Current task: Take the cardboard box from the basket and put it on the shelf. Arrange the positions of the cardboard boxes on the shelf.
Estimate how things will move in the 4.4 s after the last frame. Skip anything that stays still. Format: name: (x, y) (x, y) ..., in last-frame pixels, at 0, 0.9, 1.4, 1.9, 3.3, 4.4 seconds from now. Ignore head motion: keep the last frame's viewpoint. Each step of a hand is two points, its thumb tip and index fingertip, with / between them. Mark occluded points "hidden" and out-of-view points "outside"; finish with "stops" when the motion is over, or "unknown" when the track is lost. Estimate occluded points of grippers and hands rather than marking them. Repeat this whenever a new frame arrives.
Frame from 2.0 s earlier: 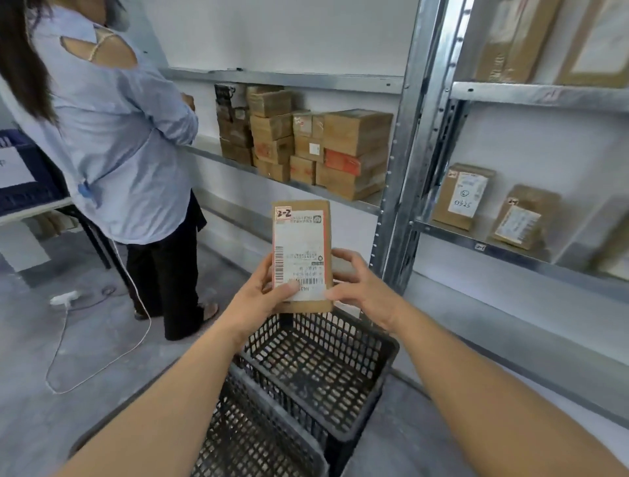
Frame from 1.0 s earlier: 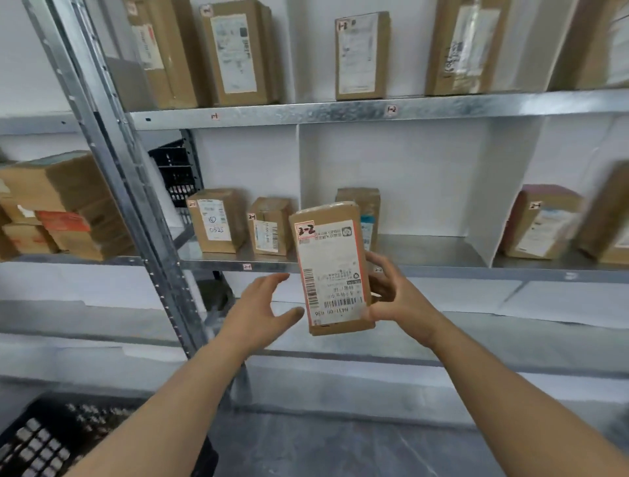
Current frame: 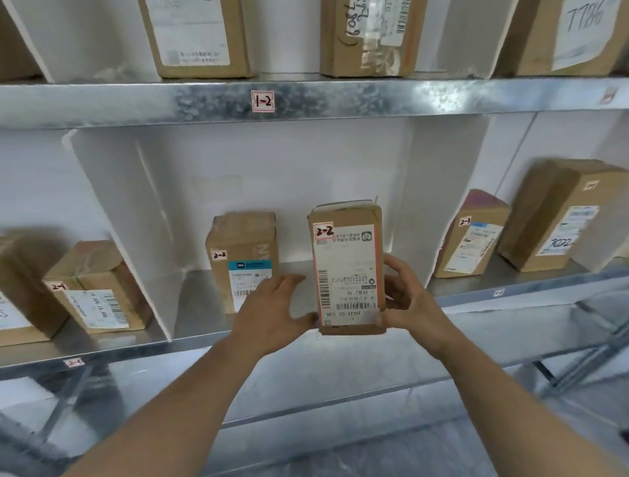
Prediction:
narrow cardboard box with orange-edged label, marked 2-2: (347, 269) (350, 252) (353, 238) stops
left hand: (321, 312)/(305, 272) (346, 278)/(331, 258) (327, 278)/(311, 249) (90, 232)/(56, 174) outside outside
right hand: (363, 322)/(373, 262) (361, 292)/(361, 255) (381, 272)/(380, 233) (130, 219)/(124, 166) outside outside

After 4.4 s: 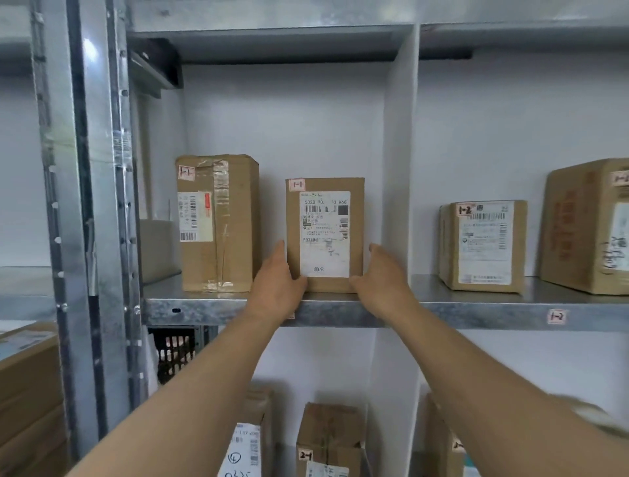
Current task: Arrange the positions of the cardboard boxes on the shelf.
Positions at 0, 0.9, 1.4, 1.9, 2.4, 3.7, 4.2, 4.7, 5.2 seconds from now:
cardboard box with large white label, marked 1-1: (325, 234) (321, 232) (303, 233) (303, 233) (303, 233) (303, 233) (303, 233) hidden hidden
small cardboard box marked 1-2: (484, 246) (484, 246) (484, 246) (467, 244) (448, 246) (408, 244) stops
tall taped cardboard box with red print, marked 1-2: (592, 226) (592, 226) (592, 226) (592, 226) (592, 226) (599, 226) (594, 223) (610, 225) (610, 225)
left hand: (307, 275)/(297, 245) (304, 280)/(279, 242) (479, 263)/(462, 220) (481, 278)/(456, 246) (461, 279)/(441, 248) (615, 280)/(574, 252) (602, 284)/(573, 259) outside/(602, 255) outside
right hand: (355, 275)/(364, 255) (364, 285)/(363, 262) (532, 254)/(531, 233) (512, 278)/(508, 265) (501, 280)/(496, 267) outside outside outside outside

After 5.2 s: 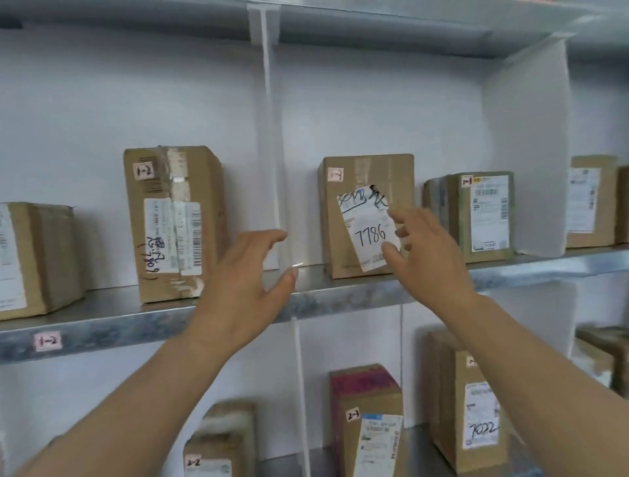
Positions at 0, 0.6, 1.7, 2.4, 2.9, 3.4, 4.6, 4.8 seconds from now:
large cardboard box marked 7786: (368, 215) (355, 215) (336, 216) stops
green-taped cardboard box marked 1-3: (472, 216) (472, 216) (472, 216) (462, 218) (450, 217) (444, 218) (425, 220) (425, 220)
wide cardboard box marked 1-4: (591, 201) (591, 201) (591, 201) (591, 201) (591, 201) (591, 201) (585, 201) (570, 202)
left hand: (293, 268)/(286, 229) (353, 261)/(331, 230) (367, 240)/(344, 209) (475, 247)/(438, 217) (462, 247)/(442, 224) (464, 246)/(436, 221) (586, 223)/(561, 203) (573, 228)/(544, 210)
right hand: (385, 241)/(388, 209) (400, 256)/(396, 231) (463, 240)/(458, 213) (496, 245)/(490, 223) (488, 246)/(480, 228) (490, 249)/(482, 231) (616, 227)/(609, 216) (600, 232)/(593, 223)

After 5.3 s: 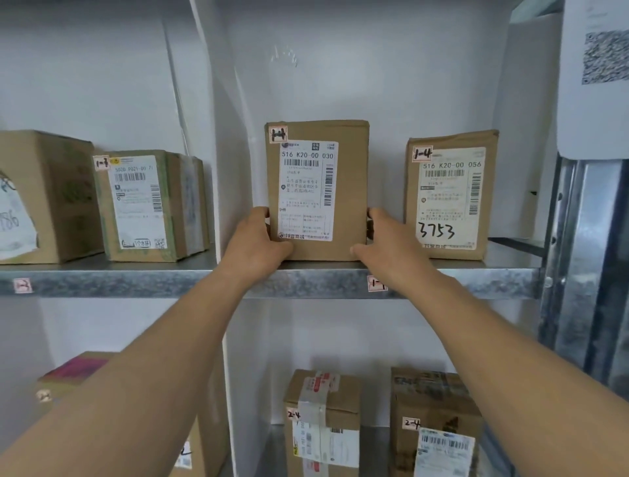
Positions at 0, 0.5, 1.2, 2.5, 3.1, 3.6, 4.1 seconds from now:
left hand: (289, 243)/(279, 214) (301, 201)/(276, 161) (428, 238)/(410, 207) outside/(366, 431) outside/(390, 446) outside/(391, 455) outside
right hand: (354, 244)/(361, 223) (408, 221)/(417, 186) (466, 238)/(470, 215) (459, 459)/(463, 415) outside/(455, 449) outside/(458, 447) outside

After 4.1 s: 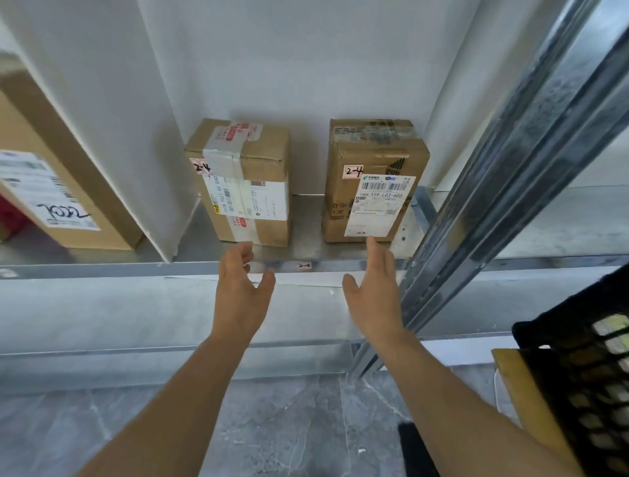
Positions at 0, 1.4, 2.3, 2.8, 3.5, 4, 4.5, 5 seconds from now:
cardboard box with white and red tape, marked 2-4: (243, 183) (248, 181) (237, 196) stops
tall cardboard box marked 7022: (54, 172) (54, 172) (54, 172) (94, 156) (124, 164) stops
left hand: (272, 267)/(250, 242) (227, 242)/(217, 226) (16, 259)/outside (70, 238)/(64, 219) outside outside outside outside
right hand: (344, 270)/(369, 232) (270, 244)/(282, 212) (85, 265)/(107, 223) (122, 240)/(140, 211) (88, 273)/(111, 231) outside outside outside/(8, 210)

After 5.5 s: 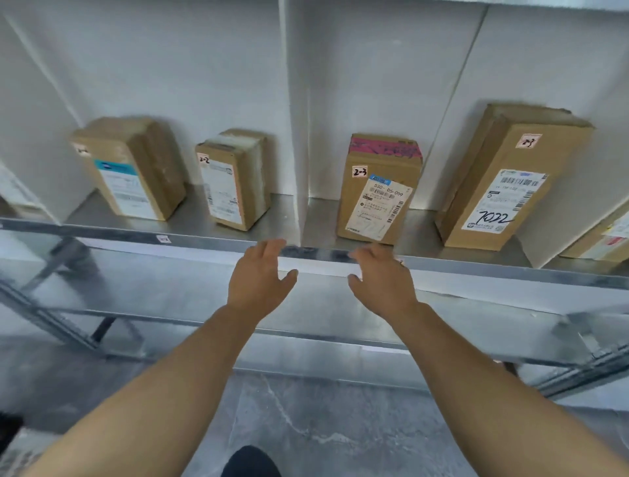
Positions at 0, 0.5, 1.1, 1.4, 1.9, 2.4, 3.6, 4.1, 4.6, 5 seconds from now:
narrow cardboard box with orange-edged label, marked 2-2: (234, 181) (234, 181) (240, 179) (254, 182) stops
cardboard box with blue-striped label, marked 2-2: (130, 169) (130, 169) (130, 169) (130, 169) (130, 169) (130, 169) (151, 172) (130, 171) stops
left hand: (297, 267)/(283, 239) (200, 234)/(184, 206) (219, 213)/(226, 191) (235, 218)/(233, 198) (230, 222)/(224, 199) (156, 230)/(152, 205) (122, 211)/(123, 198) (95, 223)/(91, 197) outside outside
right hand: (349, 268)/(350, 249) (247, 236)/(256, 218) (241, 218)/(254, 189) (258, 219)/(267, 191) (259, 220)/(267, 194) (228, 245)/(240, 221) (154, 213)/(164, 196) (149, 226)/(167, 200) (37, 232)/(50, 214) outside/(13, 179)

